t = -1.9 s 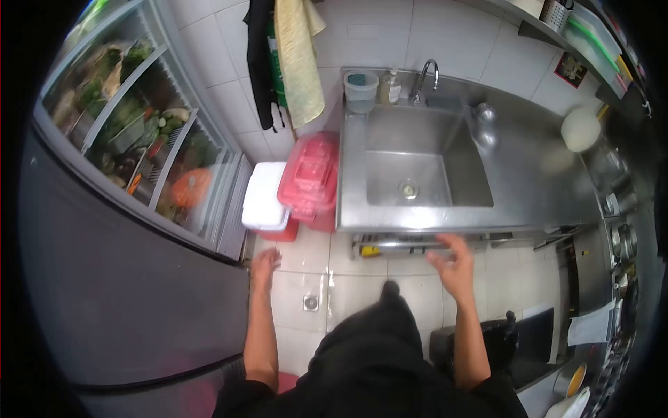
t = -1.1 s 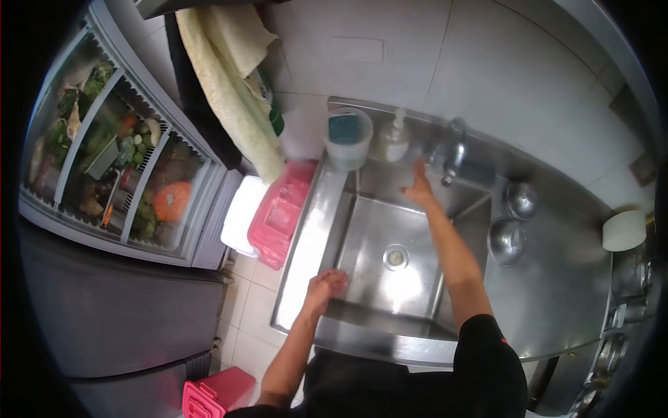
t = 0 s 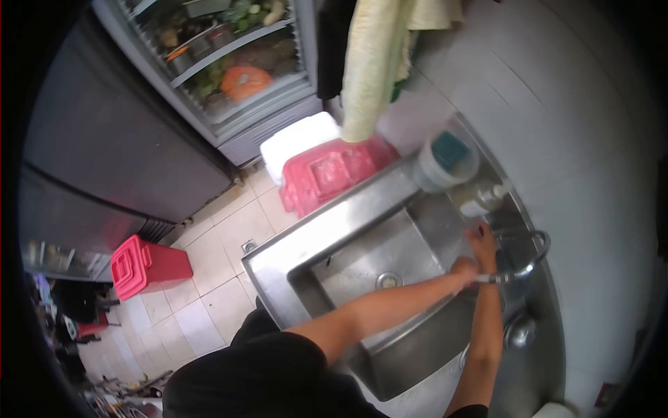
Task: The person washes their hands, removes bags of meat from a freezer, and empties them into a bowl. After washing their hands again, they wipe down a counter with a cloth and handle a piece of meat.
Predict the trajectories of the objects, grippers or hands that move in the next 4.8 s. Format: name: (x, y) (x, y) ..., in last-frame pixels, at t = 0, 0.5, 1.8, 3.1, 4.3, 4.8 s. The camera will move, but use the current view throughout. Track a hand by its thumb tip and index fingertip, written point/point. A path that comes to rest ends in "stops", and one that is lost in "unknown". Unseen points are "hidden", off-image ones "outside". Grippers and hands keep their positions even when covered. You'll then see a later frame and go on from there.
grey freezer door: (115, 146) (115, 146) (63, 145) (54, 260) (47, 224) (47, 224)
left hand: (477, 271)/(477, 274) (446, 272)/(446, 266) (82, 154)/(84, 165) (111, 309)/(120, 315) (110, 196)/(114, 198) (82, 165)/(78, 167)
right hand: (470, 230)/(478, 224) (438, 253)/(429, 245) (203, 222)/(212, 220) (148, 184)/(149, 176) (76, 136)/(65, 133) (70, 124)/(66, 119)

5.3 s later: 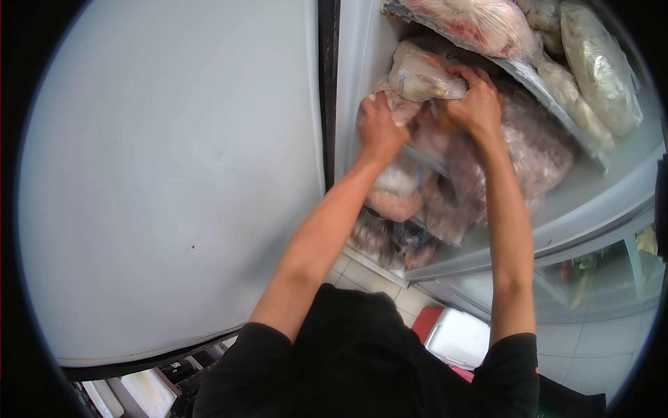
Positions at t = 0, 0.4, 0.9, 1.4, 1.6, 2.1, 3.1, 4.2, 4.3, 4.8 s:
small clear bag of pink meat: (397, 104) (374, 164) (374, 195) (378, 195) (374, 199) (390, 219) (238, 378) (145, 395) stops
large clear bag of yellowish poultry: (426, 71) (423, 74) (420, 93) (416, 100) (417, 98) (422, 100) hidden hidden hidden hidden
left hand: (403, 122)/(382, 93) (366, 188)/(358, 175) (362, 215)/(359, 203) (363, 212)/(362, 202) (354, 217)/(361, 210) (366, 244)/(377, 232) (242, 395)/(226, 377) (147, 403)/(141, 401) (145, 402)/(139, 402) (142, 401)/(135, 397)
right hand: (449, 93)/(455, 68) (450, 96)/(455, 71) (421, 132)/(426, 89) (422, 100)/(446, 66) (434, 100)/(453, 76) (404, 223)/(397, 205) (259, 367)/(237, 341) (143, 394)/(131, 386) (143, 397)/(132, 389) (137, 394)/(137, 390)

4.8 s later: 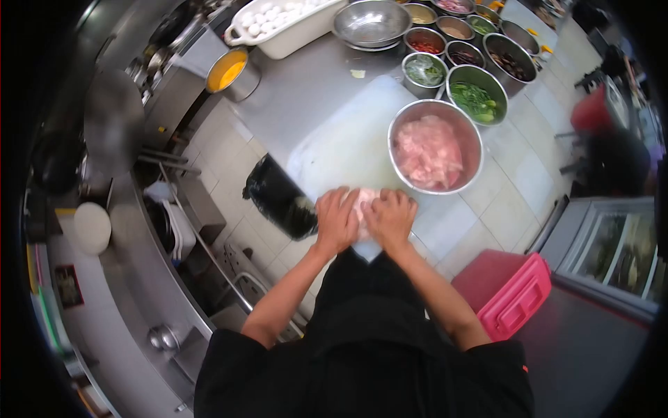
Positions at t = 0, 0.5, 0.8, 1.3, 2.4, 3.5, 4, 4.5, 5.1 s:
small clear bag of pink meat: (364, 211) (369, 208) (369, 216) (357, 224) (385, 238) (434, 144) (447, 146) (454, 136) (252, 147)
left hand: (353, 213)/(356, 191) (358, 226)/(364, 214) (360, 225)/(362, 214) (346, 210)/(347, 207) (333, 238)/(313, 217) (401, 117)/(395, 130) (432, 113)/(421, 110) (439, 104)/(432, 101) (221, 128)/(224, 123)
right hand: (367, 205)/(376, 207) (374, 201)/(377, 212) (368, 195)/(375, 212) (355, 197)/(360, 200) (417, 279)/(462, 269) (477, 134)/(481, 155) (483, 141)/(481, 154) (493, 117)/(489, 127) (228, 177)/(231, 159)

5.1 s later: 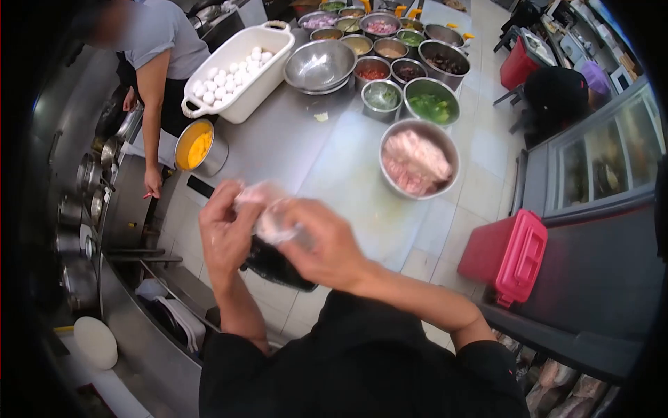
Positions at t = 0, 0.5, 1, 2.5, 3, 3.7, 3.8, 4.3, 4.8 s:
small clear bag of pink meat: (266, 212) (294, 266) hidden hidden hidden hidden hidden hidden hidden
knotted clear bag of pink meat: hidden hidden hidden hidden hidden hidden hidden (604, 385) (557, 393)
left hand: (255, 197)/(256, 191) (278, 270)/(273, 261) (512, 393)/(517, 386) (575, 373)/(573, 375) (546, 396)/(541, 394) unknown
right hand: (287, 241)/(288, 221) (384, 268)/(390, 248) (542, 416)/(547, 413) (596, 390)/(596, 390) outside outside outside outside outside

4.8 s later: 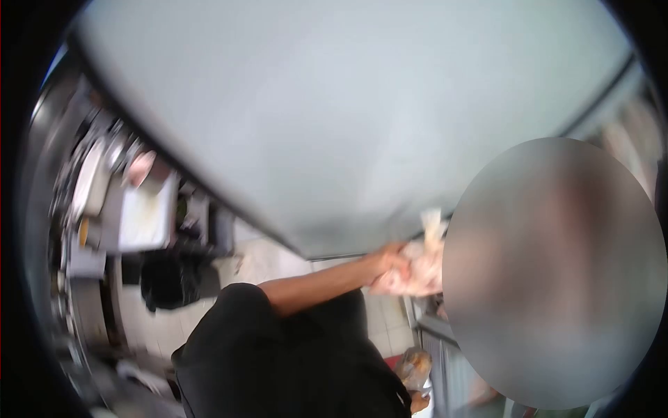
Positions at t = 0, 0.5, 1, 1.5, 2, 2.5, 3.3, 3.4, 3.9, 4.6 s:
large clear bag of yellowish poultry: (414, 370) (382, 329) (316, 320) (520, 302) (589, 213) (586, 211) (584, 216) (588, 217) (587, 215) (549, 244)
knotted clear bag of pink meat: (415, 266) (175, 255) (147, 216) stops
left hand: (412, 270)/(426, 256) (169, 265)/(171, 251) (217, 267)/(221, 267) (440, 254)/(457, 264) (561, 202)/(553, 185) (584, 175)/(575, 161) (551, 221)/(545, 190) (547, 221)/(542, 189) (542, 230)/(533, 187) (237, 281)/(233, 278)
right hand: (414, 389)/(423, 388) (410, 337)/(412, 331) (404, 313)/(405, 301) (570, 254)/(568, 249) (600, 206)/(595, 205) (602, 201)/(607, 205) (580, 207)/(584, 218) (582, 216)/(582, 228) (556, 260)/(563, 256) (250, 273)/(249, 250)

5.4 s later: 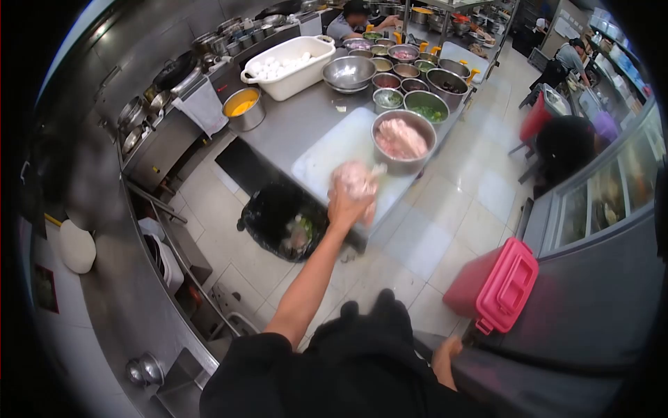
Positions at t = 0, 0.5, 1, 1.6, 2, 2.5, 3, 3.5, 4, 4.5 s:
grey freezer door: (532, 381) (574, 240) stops
knotted clear bag of pink meat: (355, 188) (360, 190) (337, 191) (289, 190) (306, 160) (303, 172) (294, 175) (292, 167) (301, 162) (294, 137)
steel bowl of raw meat: (403, 141) (403, 141) (405, 131) (370, 138) (356, 131) stops
left hand: (371, 200)/(337, 177) (377, 179)/(353, 160) (336, 182)/(326, 172) (271, 180)/(281, 166) (286, 165)/(292, 145) (295, 156)/(303, 155) (287, 162)/(295, 158) (290, 156)/(289, 141) (276, 158)/(267, 156) (282, 135)/(286, 117)
right hand: (455, 336)/(454, 339) (442, 233)/(444, 231) (400, 159)/(399, 150) (354, 167)/(357, 158) (297, 163)/(312, 156) (316, 168)/(314, 153) (304, 157)/(307, 160) (291, 121)/(300, 139) (299, 113)/(312, 131) (283, 83)/(295, 105)

